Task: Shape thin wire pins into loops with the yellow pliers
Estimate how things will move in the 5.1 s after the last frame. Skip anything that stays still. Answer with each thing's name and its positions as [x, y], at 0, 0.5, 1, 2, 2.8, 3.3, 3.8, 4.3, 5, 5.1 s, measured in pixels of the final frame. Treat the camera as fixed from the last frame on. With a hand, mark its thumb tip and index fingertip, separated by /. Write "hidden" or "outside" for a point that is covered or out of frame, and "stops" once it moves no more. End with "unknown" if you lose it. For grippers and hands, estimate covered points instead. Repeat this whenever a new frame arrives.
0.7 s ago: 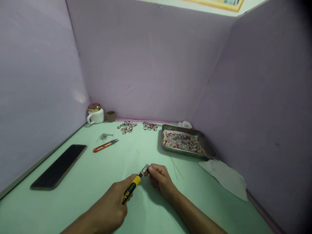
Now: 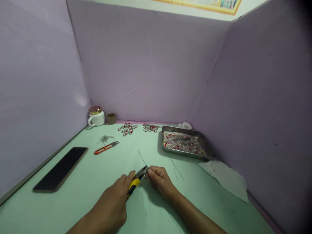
left hand: [121, 202]/[136, 174] [125, 211]/[134, 201] [124, 198]/[136, 178] [118, 196]/[133, 169] [119, 196]/[133, 169] [122, 198]/[134, 170] [122, 196]/[134, 170] [118, 198]/[134, 170] stops
right hand: [148, 169]/[146, 179] [148, 169]/[144, 177] [147, 167]/[143, 175] [146, 167]/[143, 176] [145, 167]/[142, 175] [146, 167]/[141, 173] [146, 168]/[144, 175] stops

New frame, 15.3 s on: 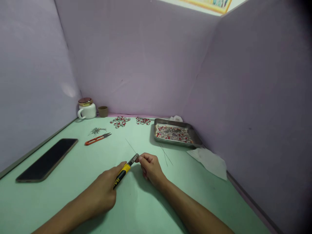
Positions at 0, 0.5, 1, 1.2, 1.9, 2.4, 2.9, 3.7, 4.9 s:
yellow and black pliers: [126, 168] [125, 172] [125, 171] [123, 175] [125, 173] [125, 172] [123, 174] [126, 171] [123, 177]
thin wire pin with bead: [134, 150] [134, 153] [134, 152] [134, 155] [134, 154] [135, 155] [134, 155] [134, 153] [134, 157]
left hand: [119, 188]/[132, 169] [113, 198]/[121, 190] [115, 193]/[127, 178] [110, 203]/[121, 193] [113, 198]/[124, 190] [115, 195]/[126, 184] [111, 200]/[121, 193] [113, 192]/[129, 174] [113, 203]/[124, 193]

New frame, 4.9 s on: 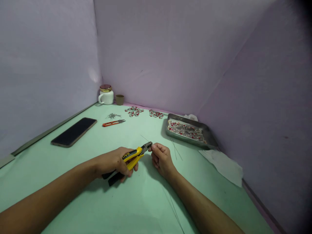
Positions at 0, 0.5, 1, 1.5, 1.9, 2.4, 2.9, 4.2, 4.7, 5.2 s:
left hand: [127, 174]/[136, 169] [126, 169]/[140, 157] [125, 174]/[136, 168] [125, 174]/[134, 169] [125, 174]/[134, 168] [125, 169]/[134, 166] [124, 172]/[132, 168] [124, 169]/[136, 164] stops

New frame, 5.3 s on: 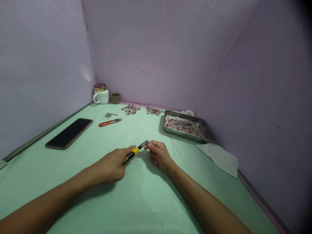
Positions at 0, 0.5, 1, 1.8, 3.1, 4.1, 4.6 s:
left hand: [122, 167]/[136, 157] [125, 170]/[135, 165] unknown
right hand: [148, 144]/[146, 149] [152, 143]/[150, 148] [151, 145]/[150, 147] [153, 143]/[152, 148] [152, 142]/[150, 146] [149, 144]/[147, 148] [151, 144]/[147, 152]

